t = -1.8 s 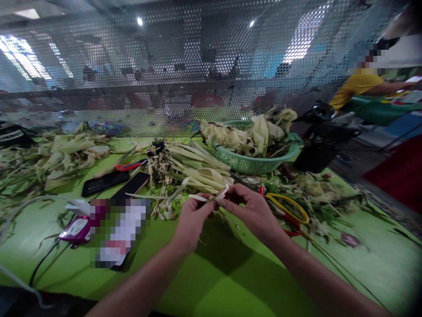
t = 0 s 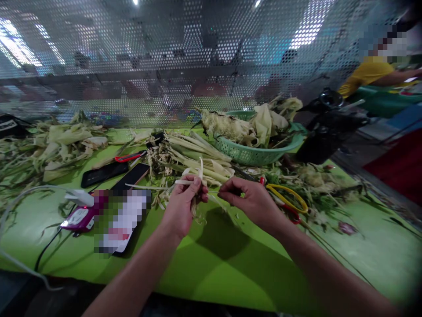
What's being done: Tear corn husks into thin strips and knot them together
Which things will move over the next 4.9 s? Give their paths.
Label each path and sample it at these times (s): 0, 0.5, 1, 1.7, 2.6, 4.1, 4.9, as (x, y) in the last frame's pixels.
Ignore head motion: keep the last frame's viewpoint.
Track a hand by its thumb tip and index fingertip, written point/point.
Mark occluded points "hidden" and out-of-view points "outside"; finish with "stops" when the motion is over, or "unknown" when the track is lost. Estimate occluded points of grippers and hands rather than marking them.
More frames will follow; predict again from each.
knotted pale corn husk strips: (196, 184) (180, 177) (182, 177) (170, 176) (203, 193) (163, 173) (195, 183)
thin green husk strip: hidden hidden hidden (249, 178) (227, 185) (271, 141) hidden
left hand: (203, 180)/(198, 182) (183, 172)/(179, 174) (184, 175)/(180, 177) (173, 171)/(170, 175) (207, 188)/(205, 191) (165, 170)/(166, 172) (196, 181)/(195, 184)
right hand: (220, 193)/(222, 196) (230, 182)/(233, 189) (250, 173)/(246, 172) (254, 179)/(255, 179) (235, 181)/(239, 176) (278, 136)/(274, 137) (209, 185)/(212, 186)

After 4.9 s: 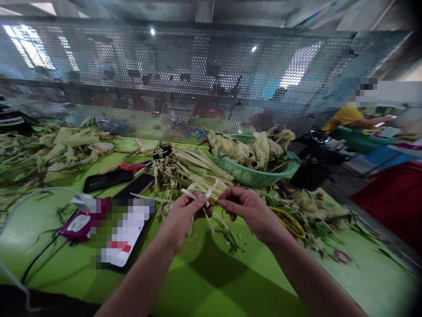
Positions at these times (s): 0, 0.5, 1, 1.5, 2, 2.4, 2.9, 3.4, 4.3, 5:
knotted pale corn husk strips: (204, 199) (210, 202) (208, 204) (216, 214) (208, 201) (208, 203) (211, 203) (210, 207) (211, 206) (213, 195)
left hand: (207, 197)/(205, 200) (214, 200)/(211, 202) (215, 202)/(210, 207) (226, 218)/(222, 220) (211, 201)/(210, 202) (210, 206)/(211, 209) (216, 205)/(209, 203) (212, 212)/(215, 213) (211, 213)/(214, 214) (207, 207)/(215, 201)
right hand: (218, 202)/(220, 204) (221, 202)/(220, 204) (228, 205)/(225, 207) (226, 203)/(226, 205) (218, 202)/(218, 205) (217, 210)/(213, 213) (220, 202)/(221, 204) (219, 206)/(216, 209) (219, 206)/(218, 210) (215, 199)/(212, 203)

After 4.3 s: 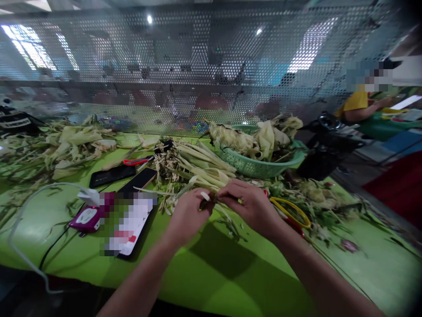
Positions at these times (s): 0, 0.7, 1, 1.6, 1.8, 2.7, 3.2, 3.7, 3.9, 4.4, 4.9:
knotted pale corn husk strips: (212, 197) (214, 186) (216, 186) (213, 192) (213, 195) (214, 203) stops
left hand: (212, 204)/(216, 205) (208, 198)/(216, 193) (206, 196)/(213, 184) (213, 196)/(216, 194) (213, 196)/(215, 196) (211, 202)/(213, 200) (211, 202)/(212, 199) (210, 201)/(209, 199) (208, 202)/(210, 200) (204, 199)/(210, 196) (204, 198)/(210, 197)
right hand: (220, 197)/(219, 201) (216, 190)/(214, 194) (221, 187)/(221, 192) (216, 191)/(216, 198) (214, 194)/(215, 199) (215, 199)/(216, 204) (220, 197)/(216, 195) (219, 202)/(216, 203) (219, 201)/(213, 198) stops

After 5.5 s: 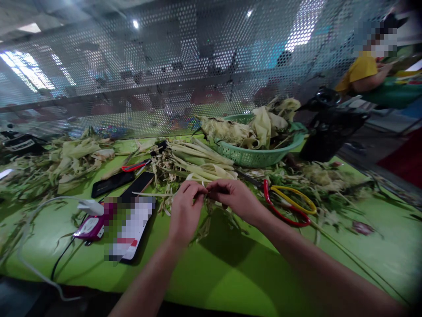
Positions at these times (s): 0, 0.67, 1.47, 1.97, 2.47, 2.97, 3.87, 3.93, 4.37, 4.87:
left hand: (200, 194)/(207, 193) (199, 196)/(202, 194) (201, 193)/(200, 193) (204, 191)/(203, 192) (201, 189)/(197, 191) (204, 196)/(204, 193) (206, 195)/(205, 195) (206, 194)/(205, 195) (208, 194)/(207, 196) (210, 200)/(207, 199)
right hand: (210, 195)/(204, 194) (219, 194)/(215, 195) (213, 191)/(214, 193) (217, 189)/(218, 193) (211, 193)/(214, 196) (209, 190)/(215, 196) (212, 195)/(205, 189) (214, 198)/(204, 191) (210, 194)/(207, 193) (208, 194)/(210, 195)

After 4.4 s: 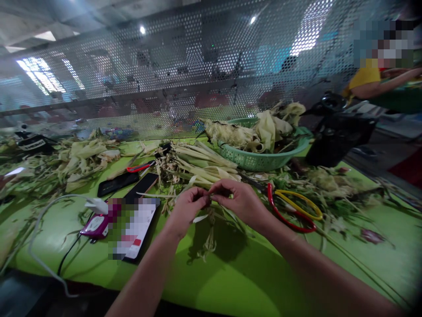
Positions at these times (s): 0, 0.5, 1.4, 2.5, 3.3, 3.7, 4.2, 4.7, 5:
knotted pale corn husk strips: (210, 206) (211, 208) (212, 203) (212, 199) (212, 197) (212, 197) (208, 189) stops
left hand: (212, 197)/(210, 198) (214, 202)/(210, 202) (208, 192)/(208, 195) (204, 198)/(209, 194) (208, 196)/(209, 194) (207, 195)/(212, 194) (202, 188)/(200, 188) stops
right hand: (214, 197)/(210, 195) (212, 196)/(213, 197) (211, 196)/(210, 197) (215, 197)/(215, 200) (213, 193)/(215, 197) (213, 192)/(215, 197) (215, 191)/(218, 195) (215, 189)/(219, 193) (209, 195)/(210, 195)

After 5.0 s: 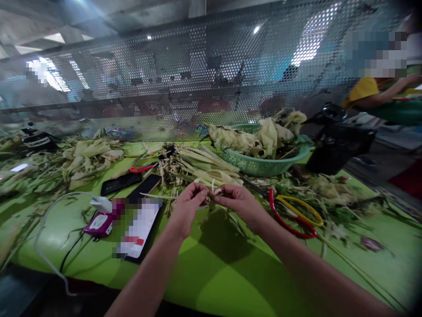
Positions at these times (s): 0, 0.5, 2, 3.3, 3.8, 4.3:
knotted pale corn husk strips: (210, 191) (215, 192) (208, 191) (207, 193) (205, 191) (201, 191)
red-handled scissors: (275, 208) (275, 208) (275, 208) (275, 208) (275, 205) (284, 197)
left hand: (207, 190)/(206, 192) (216, 199)/(213, 196) (208, 197)/(208, 197) (204, 194)/(203, 193) stops
right hand: (213, 197)/(213, 198) (216, 194)/(217, 191) (217, 194)/(217, 190) (216, 207)/(221, 207) (294, 214)/(283, 203) (290, 205)/(284, 190)

